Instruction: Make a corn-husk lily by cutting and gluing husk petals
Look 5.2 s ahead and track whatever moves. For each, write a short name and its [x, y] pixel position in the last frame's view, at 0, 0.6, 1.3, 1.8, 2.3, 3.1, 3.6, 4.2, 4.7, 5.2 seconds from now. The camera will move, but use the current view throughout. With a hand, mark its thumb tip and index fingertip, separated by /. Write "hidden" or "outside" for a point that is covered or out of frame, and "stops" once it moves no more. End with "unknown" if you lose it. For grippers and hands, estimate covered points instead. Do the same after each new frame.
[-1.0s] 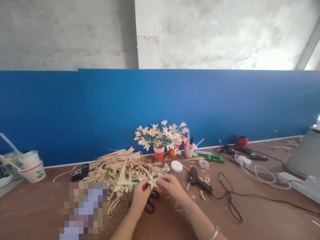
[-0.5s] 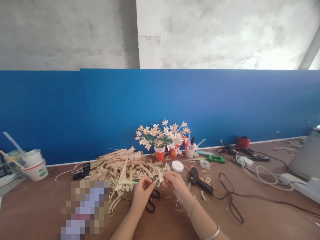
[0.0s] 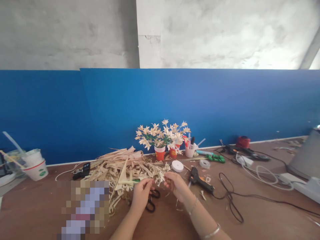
small corn-husk lily: [160, 178] [157, 184] [151, 182] [151, 182] [151, 182] [151, 182] [150, 180] stops
left hand: [153, 181]/[155, 182] [155, 187]/[157, 187] [149, 178]/[151, 178] [149, 178]/[152, 179] [150, 179]/[152, 180] [150, 179]/[153, 180] [151, 180]/[154, 180] [152, 180]/[155, 182] [154, 181]/[155, 185] [154, 182]/[152, 184]
right hand: [164, 174]/[165, 177] [158, 180]/[160, 186] [153, 186]/[152, 188] [152, 188]/[151, 189] [152, 188]/[151, 190] [152, 188]/[151, 190] [152, 186]/[152, 189] [152, 184]/[154, 189] [152, 186]/[154, 189] [150, 187]/[153, 189]

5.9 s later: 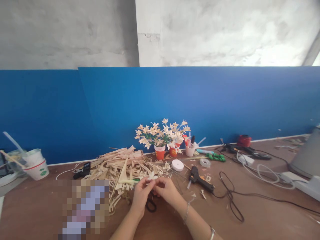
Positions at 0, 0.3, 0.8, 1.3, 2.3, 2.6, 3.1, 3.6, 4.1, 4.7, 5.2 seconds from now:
black hot glue gun: [199, 179] [199, 179] [199, 179] [199, 179] [198, 170] [172, 184] [165, 187] stops
right hand: [150, 186]/[153, 189] [150, 186]/[154, 190] [150, 187]/[154, 188] [159, 182]/[159, 183] [198, 173]/[196, 169] [175, 187]/[173, 186] [171, 190]/[168, 188] stops

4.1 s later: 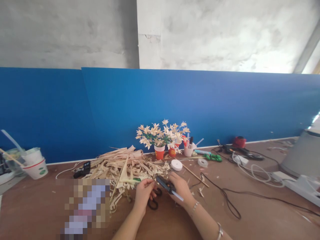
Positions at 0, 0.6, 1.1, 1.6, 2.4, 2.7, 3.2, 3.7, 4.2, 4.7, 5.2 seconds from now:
small corn-husk lily: [155, 177] [154, 178] [154, 178] [154, 178] [158, 179] [141, 171] [131, 166] [144, 169] [156, 177] [156, 180] [156, 180]
black hot glue gun: [166, 185] [165, 186] [166, 185] [166, 185] [196, 176] [198, 179] stops
small green leaves: [137, 179] [137, 179] [137, 179] [137, 179] [137, 179] [138, 179] [139, 180] [158, 176] [159, 179] [157, 178] [157, 177]
left hand: [156, 181]/[155, 183] [156, 181]/[156, 183] [156, 181]/[155, 183] [156, 181]/[155, 183] [161, 184]/[159, 186] [144, 174]/[144, 175] [134, 172]/[134, 173] [146, 174]/[146, 176] [159, 181]/[157, 185] [156, 180]/[155, 183] [154, 179]/[153, 183]
right hand: [170, 187]/[168, 187] [170, 188]/[168, 188] [170, 188]/[169, 187] [170, 188]/[168, 187] [200, 182]/[202, 178] [158, 176]/[156, 178] [140, 174]/[141, 176] [158, 172]/[159, 172] [159, 176]/[160, 177] [156, 179]/[155, 175] [158, 177]/[158, 180]

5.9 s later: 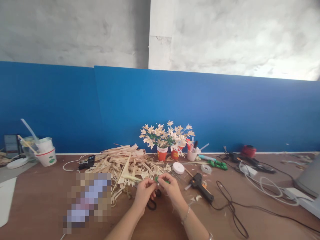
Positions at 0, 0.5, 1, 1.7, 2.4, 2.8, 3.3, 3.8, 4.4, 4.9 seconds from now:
small corn-husk lily: [157, 183] [158, 183] [158, 182] [158, 182] [160, 178] [161, 176] [161, 176] [163, 174] [153, 178] [152, 178]
left hand: [158, 183]/[156, 186] [158, 184]/[156, 187] [160, 183]/[157, 187] [158, 184]/[157, 187] [156, 181]/[154, 184] [158, 183]/[158, 186] [158, 184]/[159, 187] [153, 179]/[152, 180] [153, 177]/[153, 184] [155, 180]/[155, 182]

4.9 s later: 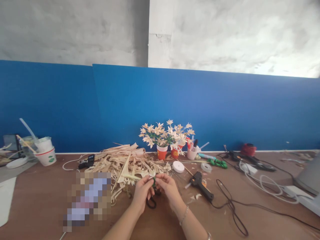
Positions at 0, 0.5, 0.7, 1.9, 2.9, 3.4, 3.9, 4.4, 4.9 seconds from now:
right hand: [156, 179]/[156, 178] [155, 179]/[157, 181] [156, 178]/[156, 182] [155, 181]/[155, 185] stops

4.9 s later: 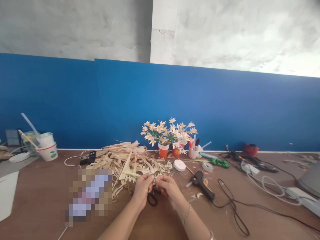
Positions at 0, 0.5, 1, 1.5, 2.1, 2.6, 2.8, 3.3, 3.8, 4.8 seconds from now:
small corn-husk lily: [153, 176] [153, 177] [154, 177] [155, 179] [156, 182] [156, 181] [158, 178] [159, 179] [160, 180] [160, 183]
small green leaves: [154, 183] [154, 184] [154, 183] [150, 183] [150, 188] [151, 191] [153, 188] [156, 187] stops
left hand: [155, 174]/[152, 181] [155, 175]/[153, 180] [155, 176]/[152, 181] [153, 177]/[150, 181] [154, 182]/[153, 183] [155, 184]/[155, 187] [153, 179]/[154, 178] [159, 182]/[159, 180] [157, 181]/[156, 183] [157, 185]/[157, 184]
right hand: [156, 180]/[158, 184] [155, 180]/[157, 184] [155, 180]/[157, 184] [165, 179]/[164, 185] [163, 184]/[155, 181] [162, 186]/[157, 184] [164, 183]/[159, 181] [164, 183]/[160, 181] [163, 185]/[158, 180] [161, 185]/[159, 185]

